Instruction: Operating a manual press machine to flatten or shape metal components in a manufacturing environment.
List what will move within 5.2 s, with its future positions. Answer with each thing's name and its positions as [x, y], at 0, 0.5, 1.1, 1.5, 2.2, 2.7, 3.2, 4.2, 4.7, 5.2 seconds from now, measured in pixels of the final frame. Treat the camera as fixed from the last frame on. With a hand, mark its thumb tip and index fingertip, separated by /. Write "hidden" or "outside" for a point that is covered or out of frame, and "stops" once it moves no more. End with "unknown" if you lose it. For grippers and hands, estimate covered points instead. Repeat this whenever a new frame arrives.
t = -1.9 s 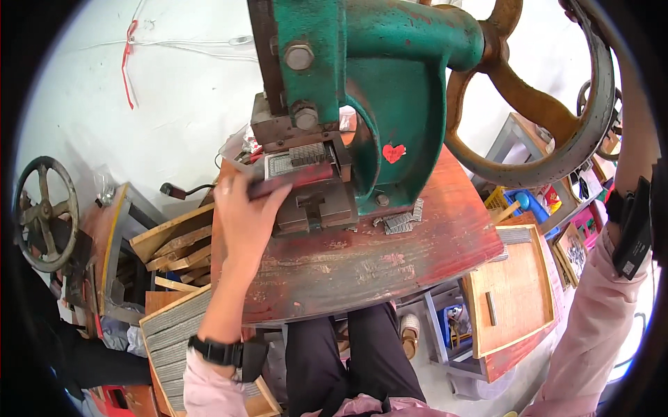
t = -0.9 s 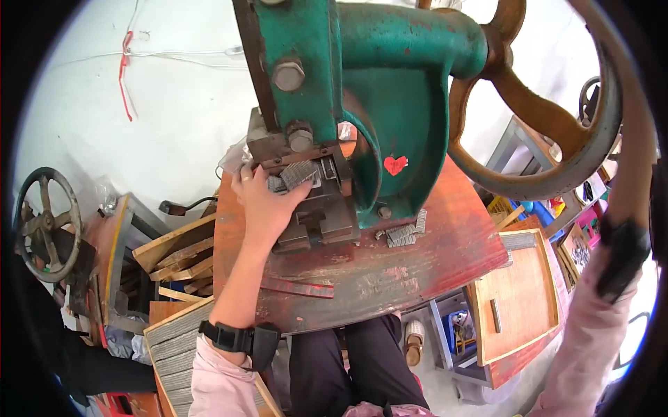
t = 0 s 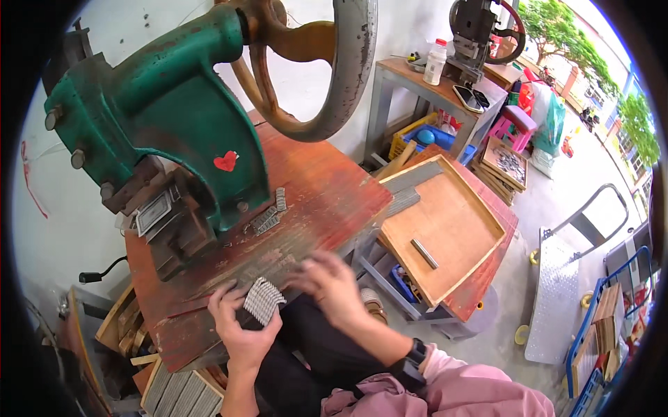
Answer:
stack of small ridged metal strips: [263, 300] [256, 281] [257, 284] [263, 285] [264, 282] stops
cylindrical steel rod: [424, 253] [425, 249] [342, 229] [240, 252] [257, 255] [248, 255] [252, 263] [255, 270] [266, 264] [269, 260]
left hand: [269, 310]/[243, 301] [264, 285]/[238, 267] [273, 288]/[239, 264] [276, 290]/[247, 279] [277, 290]/[251, 284] [277, 289]/[251, 284] unknown
right hand: [307, 265]/[306, 256] [425, 257]/[430, 249] [342, 232]/[346, 211] [242, 265]/[236, 244] [244, 270]/[241, 250] [249, 269]/[245, 249] [254, 270]/[251, 256] [262, 275]/[256, 257] [266, 275]/[261, 261] [267, 268]/[262, 255]

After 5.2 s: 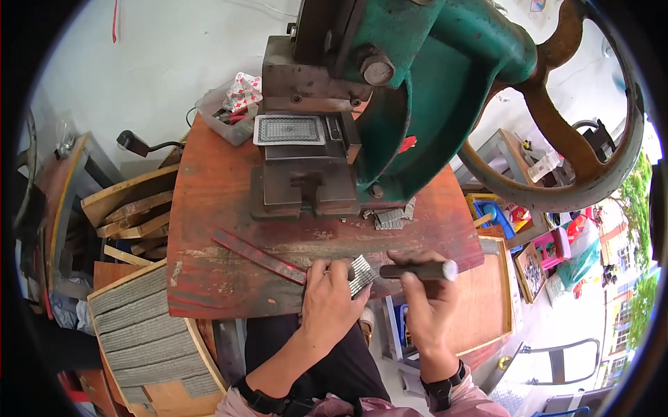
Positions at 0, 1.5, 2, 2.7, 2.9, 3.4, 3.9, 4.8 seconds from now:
cylindrical steel rod: [417, 271] [376, 252] [407, 246] [415, 248] [471, 272] [468, 318] [412, 281] [411, 272]
left hand: [363, 287]/[348, 269] [362, 288]/[345, 271] [363, 289]/[341, 264] [364, 289]/[331, 242] [362, 288]/[352, 251] [359, 289]/[354, 259] [351, 292]/[334, 265] [356, 295]/[343, 273]
right hand: [398, 273]/[404, 260] [367, 263]/[372, 250] [380, 251]/[392, 233] [394, 255]/[404, 237] [458, 271]/[471, 256] [466, 314]/[469, 309] [392, 286]/[399, 263] [381, 279]/[390, 258]

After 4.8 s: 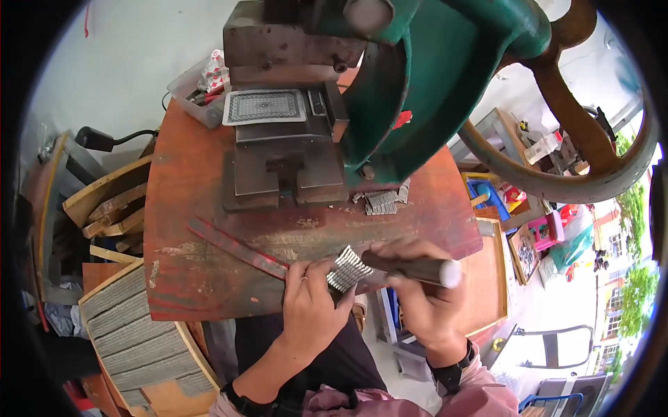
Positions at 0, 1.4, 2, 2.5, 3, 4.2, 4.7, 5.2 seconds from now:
stack of small ridged metal strips: [348, 270] [345, 267] [346, 268] [347, 269] [345, 268] [326, 280] [348, 266] [345, 262]
cylindrical steel rod: [410, 267] [401, 264] [411, 253] [377, 248] [424, 256] [340, 254] [476, 271] [466, 285]
left hand: [349, 287]/[333, 265] [348, 284]/[331, 265] [349, 282]/[331, 264] [349, 284]/[332, 265] [345, 283]/[328, 265] [346, 280]/[297, 251] [345, 281]/[322, 238] [341, 282]/[354, 260]
right hand: [376, 275]/[386, 251] [376, 268]/[383, 254] [374, 262]/[379, 242] [366, 260]/[371, 242] [392, 264]/[397, 244] [336, 269]/[335, 250] [467, 275]/[467, 273] [457, 278]/[464, 271]

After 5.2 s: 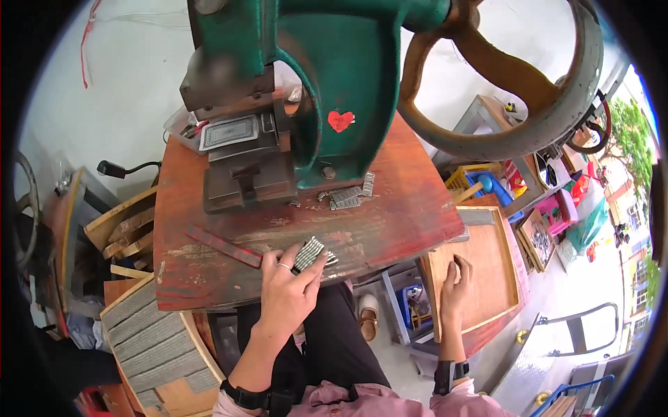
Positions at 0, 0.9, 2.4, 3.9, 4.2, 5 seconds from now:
cylindrical steel rod: [457, 273] [457, 273] [358, 265] [356, 260] [359, 263] [328, 271]
left hand: [314, 274]/[319, 251] [316, 273]/[289, 233] [322, 282]/[288, 250] [325, 284]/[293, 252] [325, 283]/[294, 251] [324, 281]/[286, 248]
right hand: [447, 267]/[453, 259] [332, 280]/[326, 251] [324, 276]/[326, 248] [330, 269]/[330, 245] [330, 272]/[330, 248] [320, 275]/[309, 258]

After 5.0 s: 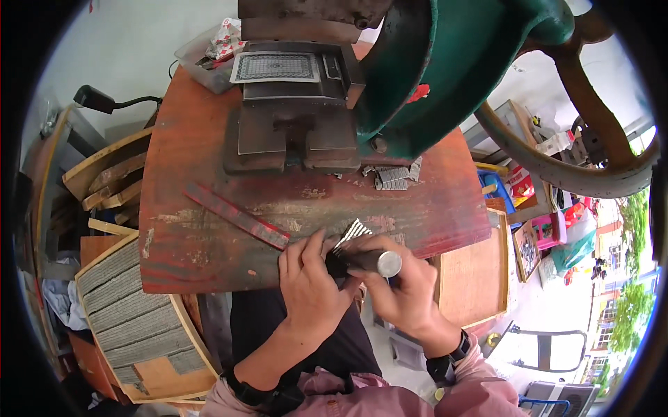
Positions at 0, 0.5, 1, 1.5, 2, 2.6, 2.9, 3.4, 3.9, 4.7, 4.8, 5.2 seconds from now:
stack of small ridged metal strips: [354, 237] [355, 244] [357, 241] [347, 242] [355, 246] [352, 249] [348, 250] [352, 244] [352, 236] [346, 240] [344, 243] [350, 246]
cylindrical steel rod: [367, 261] [421, 269] [396, 263] [371, 251] [427, 242] [382, 226] [369, 217] [479, 277] [486, 286] [508, 317] stops
left hand: [354, 269]/[324, 228] [354, 270]/[325, 229] [357, 270]/[329, 231] [355, 267]/[319, 236] [354, 267]/[328, 239] [352, 270]/[329, 240] [353, 267]/[329, 238] [344, 259]/[326, 229] [349, 255]/[353, 234] [341, 261]/[318, 235] [335, 264]/[314, 239] [342, 267]/[346, 242]
right hand: [365, 269]/[360, 248] [395, 272]/[410, 244] [372, 273]/[381, 250] [355, 260]/[362, 234] [407, 251]/[420, 226] [366, 239]/[376, 213] [356, 233]/[364, 207] [475, 277]/[478, 275] [461, 274]/[470, 267] [354, 280]/[343, 247] [363, 269]/[353, 235] [366, 261]/[350, 214]

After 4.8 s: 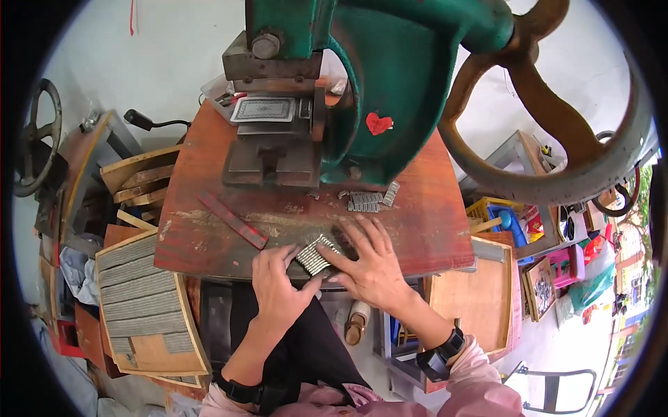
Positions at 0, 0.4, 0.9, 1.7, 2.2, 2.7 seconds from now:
stack of small ridged metal strips: [317, 254] [320, 257] [317, 251] [322, 241] [320, 251] [317, 253]
left hand: [311, 273]/[291, 247] [316, 276]/[317, 253] [311, 273]/[316, 248] [318, 275]/[325, 252] [312, 270]/[308, 240] [307, 270]/[305, 240]
right hand: [331, 279]/[322, 246] [335, 272]/[319, 228] [332, 268]/[320, 229] [327, 260]/[318, 222] [331, 265]/[324, 227] [328, 269]/[321, 228]

